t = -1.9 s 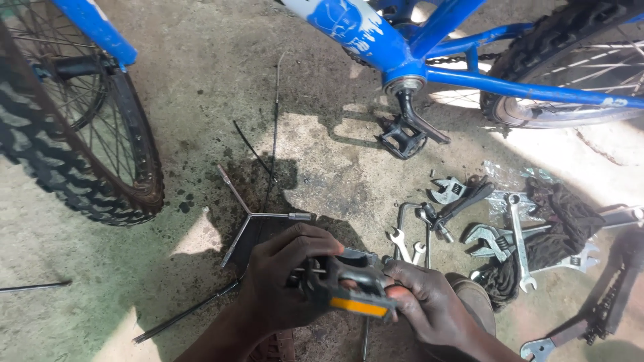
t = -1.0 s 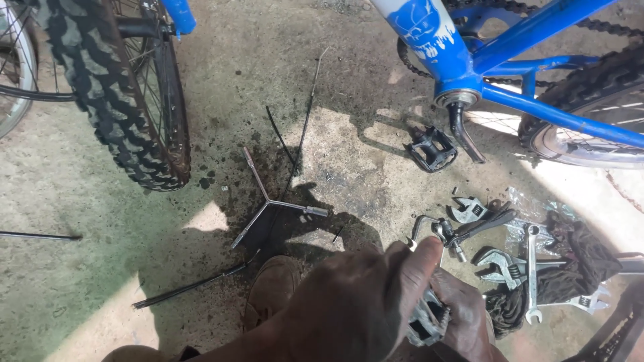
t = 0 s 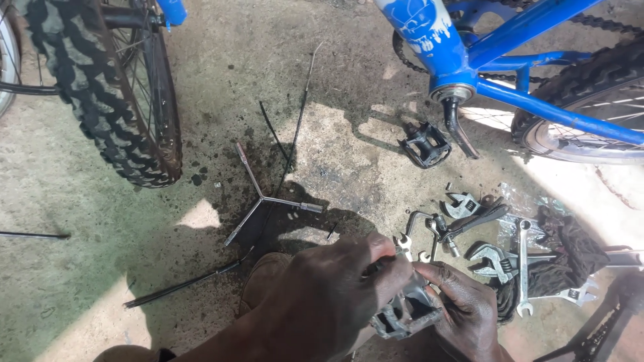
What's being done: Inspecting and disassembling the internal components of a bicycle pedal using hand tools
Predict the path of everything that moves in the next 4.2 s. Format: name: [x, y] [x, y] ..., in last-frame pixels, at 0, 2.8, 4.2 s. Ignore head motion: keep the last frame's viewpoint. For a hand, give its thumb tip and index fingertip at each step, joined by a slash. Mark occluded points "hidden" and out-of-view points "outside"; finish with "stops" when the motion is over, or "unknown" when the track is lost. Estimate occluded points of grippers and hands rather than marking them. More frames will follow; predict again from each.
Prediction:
black bicycle pedal with orange reflector: [406, 306] [449, 328] [444, 294]
left hand: [390, 278]/[407, 256] [428, 334]/[400, 315] [400, 302]/[402, 284]
right hand: [417, 294]/[416, 268] [411, 359]/[411, 359] [429, 290]/[414, 297]

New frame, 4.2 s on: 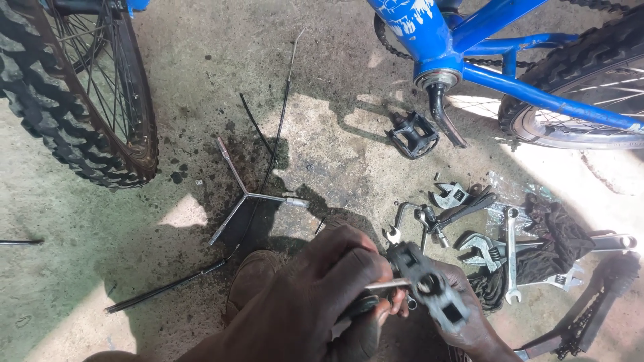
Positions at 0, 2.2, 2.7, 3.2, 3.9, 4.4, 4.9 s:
black bicycle pedal with orange reflector: [429, 288] hidden hidden [404, 308] [399, 328] [401, 312] [407, 315]

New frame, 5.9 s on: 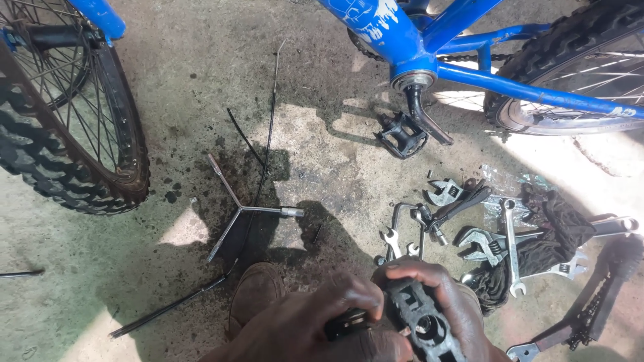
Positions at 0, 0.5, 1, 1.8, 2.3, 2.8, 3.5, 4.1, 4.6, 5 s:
black bicycle pedal with orange reflector: [423, 322] [414, 321] [415, 318] [400, 305] [401, 303] [409, 251] [365, 220] [335, 251] [349, 273] [350, 274]
folding bike multi-tool: [348, 325] [358, 312] [385, 338] [366, 323] [359, 316] [314, 310] [364, 270] [429, 277] [406, 303] [401, 297]
left hand: [377, 343]/[370, 315] [390, 344]/[381, 312] [419, 345]/[384, 318] [397, 335]/[376, 299] [389, 325]/[372, 290] [322, 249]/[329, 257] [357, 246]/[359, 218] [317, 232]/[333, 223] [334, 231]/[348, 239] [332, 234]/[348, 238]
right hand: [396, 336]/[395, 276] [388, 333]/[388, 275] [395, 341]/[400, 262] [373, 334]/[400, 252] [368, 342]/[402, 247] [406, 265]/[397, 224] [348, 290]/[350, 249] [412, 305]/[412, 240] [389, 344]/[399, 271] [394, 335]/[402, 260]

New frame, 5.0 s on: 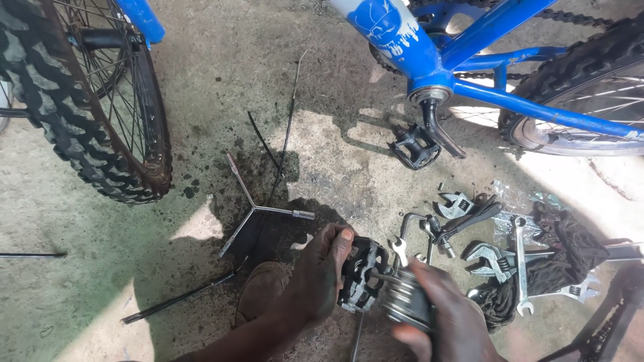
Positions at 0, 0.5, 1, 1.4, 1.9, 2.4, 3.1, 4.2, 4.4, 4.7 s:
black bicycle pedal with orange reflector: [360, 275] [357, 275] [363, 278] [366, 277] [372, 278] [371, 286] [372, 284] [369, 296] [372, 291] [378, 293]
folding bike multi-tool: [409, 301] [411, 299] [427, 336] [411, 313] [407, 320] [406, 329] [405, 322] [408, 323] [410, 321] [414, 332]
left hand: [346, 235]/[360, 240] [342, 235]/[353, 250] [350, 234]/[367, 238] [351, 233]/[368, 240] [353, 236]/[371, 239] [358, 239]/[378, 248] [354, 236]/[374, 246] [359, 249]/[381, 262] [359, 243]/[378, 254] [364, 244]/[394, 258]
right hand: [401, 336]/[411, 266] [402, 335]/[410, 267] [403, 343]/[447, 311] [397, 339]/[420, 291] [389, 337]/[421, 300] [379, 344]/[391, 316] [384, 337]/[401, 299] [396, 340]/[400, 305] [388, 331]/[405, 300] [391, 325]/[408, 308]

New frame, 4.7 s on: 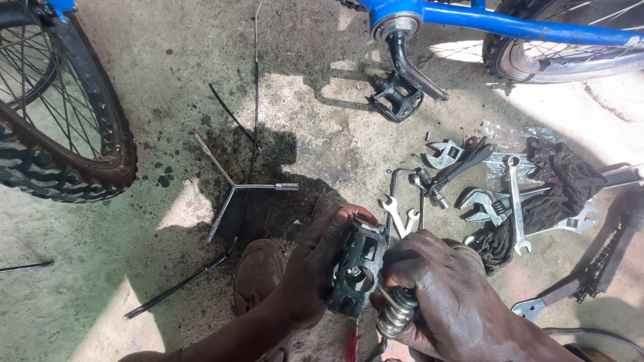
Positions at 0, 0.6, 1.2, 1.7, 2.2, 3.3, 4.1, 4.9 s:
black bicycle pedal with orange reflector: [359, 268] [363, 271] [368, 276] [362, 281] [376, 285] [384, 271] [381, 262] [358, 278]
folding bike multi-tool: [397, 312] [404, 313] [411, 312] [410, 312] [426, 325] [428, 312] [430, 305] [401, 308]
left hand: [339, 217]/[376, 228] [346, 216]/[376, 227] [353, 222]/[376, 236] [349, 220]/[369, 240] [367, 221]/[391, 245] [358, 215]/[371, 225] [360, 209]/[363, 219] [344, 212]/[358, 240]
right hand: [372, 305]/[389, 286] [376, 322]/[394, 287] [379, 314]/[403, 290] [375, 326]/[395, 297] [384, 330]/[410, 308] [389, 315]/[412, 287] [391, 310]/[416, 284] [379, 312]/[394, 286]

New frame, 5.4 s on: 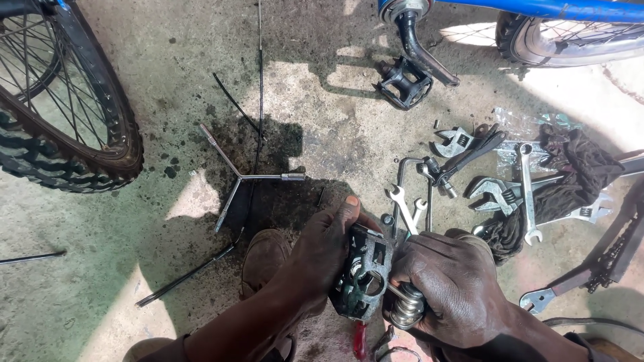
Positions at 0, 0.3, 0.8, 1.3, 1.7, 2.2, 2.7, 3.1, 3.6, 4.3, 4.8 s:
black bicycle pedal with orange reflector: [363, 273] [362, 276] [349, 277] [351, 282] [380, 263] [386, 252] [377, 243] [379, 246] [375, 253] [378, 244] [387, 222]
folding bike multi-tool: [406, 306] [403, 306] [393, 309] [395, 310] [398, 301] [402, 291] [405, 282] [416, 281] [434, 285] [450, 278] [469, 249]
left hand: [353, 202]/[377, 239] [352, 202]/[366, 234] [340, 206]/[356, 241] [341, 220]/[358, 247] [367, 183]/[385, 223] [359, 160]/[387, 195] [357, 158]/[384, 195] [363, 163]/[388, 198] [367, 165]/[390, 203] [358, 165]/[380, 200] [350, 162]/[366, 198]
right hand: [386, 298]/[398, 284] [391, 294]/[397, 281] [377, 298]/[390, 286] [381, 299]/[389, 293] [365, 312]/[360, 304] [381, 307]/[375, 293] [385, 304]/[381, 276] [417, 287]/[391, 282] [431, 284]/[423, 277] [410, 275]/[442, 283] [443, 242]/[448, 262]

